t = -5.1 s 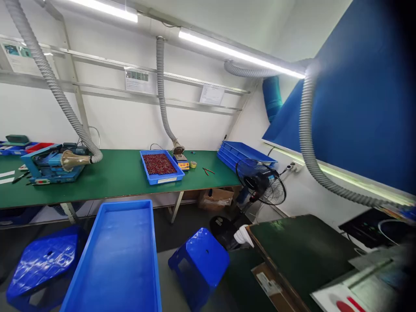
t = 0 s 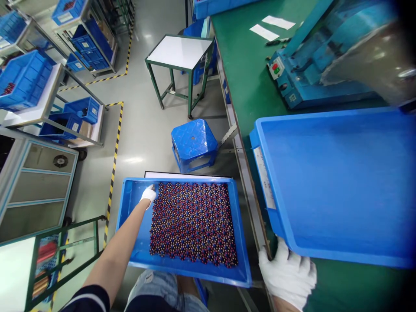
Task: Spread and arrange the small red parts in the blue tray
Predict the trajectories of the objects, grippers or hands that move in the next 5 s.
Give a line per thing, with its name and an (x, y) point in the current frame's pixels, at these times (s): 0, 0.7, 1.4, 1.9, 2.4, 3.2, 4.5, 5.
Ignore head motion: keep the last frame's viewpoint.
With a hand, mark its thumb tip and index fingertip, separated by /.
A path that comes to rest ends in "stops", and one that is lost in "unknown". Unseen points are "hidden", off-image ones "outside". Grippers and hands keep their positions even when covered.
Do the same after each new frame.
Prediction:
left hand: (160, 186)/(159, 184) (155, 244)/(154, 234) (157, 253)/(155, 247) (156, 207)/(153, 204) (156, 202)/(155, 200) (167, 202)/(167, 200) (159, 267)/(156, 249) (170, 267)/(166, 248)

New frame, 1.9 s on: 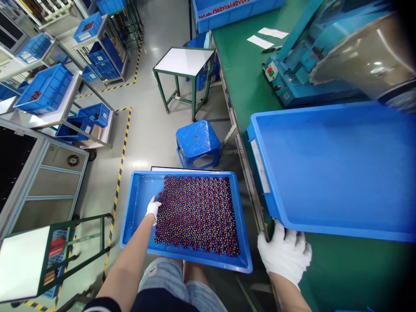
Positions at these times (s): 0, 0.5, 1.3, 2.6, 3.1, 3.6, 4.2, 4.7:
left hand: (161, 198)/(159, 196) (162, 194)/(160, 193) (172, 194)/(172, 192) (164, 254)/(161, 238) (174, 255)/(170, 238) (184, 256)/(181, 239) (194, 259)/(190, 242) (204, 261)/(200, 243)

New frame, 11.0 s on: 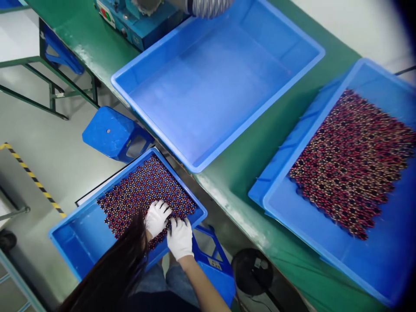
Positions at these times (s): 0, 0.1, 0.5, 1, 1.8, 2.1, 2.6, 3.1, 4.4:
left hand: (168, 219)/(171, 210) (168, 220)/(170, 210) (165, 221)/(166, 213) (150, 202)/(151, 193) (146, 180)/(142, 175) (144, 181)/(141, 178) (142, 183)/(139, 178) (147, 197)/(149, 189) (138, 187)/(137, 184)
right hand: (170, 228)/(171, 218) (171, 227)/(170, 219) (170, 224)/(167, 221) (168, 217)/(165, 210) (151, 201)/(156, 192) (151, 201)/(154, 194) (148, 201)/(151, 195) (166, 197)/(167, 190) (180, 189)/(185, 190)

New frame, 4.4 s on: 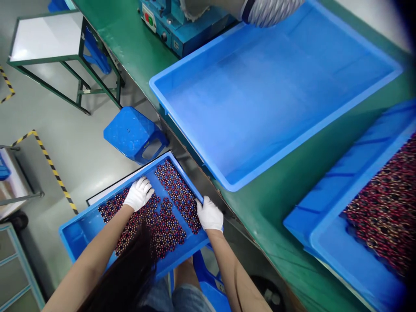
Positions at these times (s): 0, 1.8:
left hand: (153, 190)/(152, 187) (179, 237)/(183, 230)

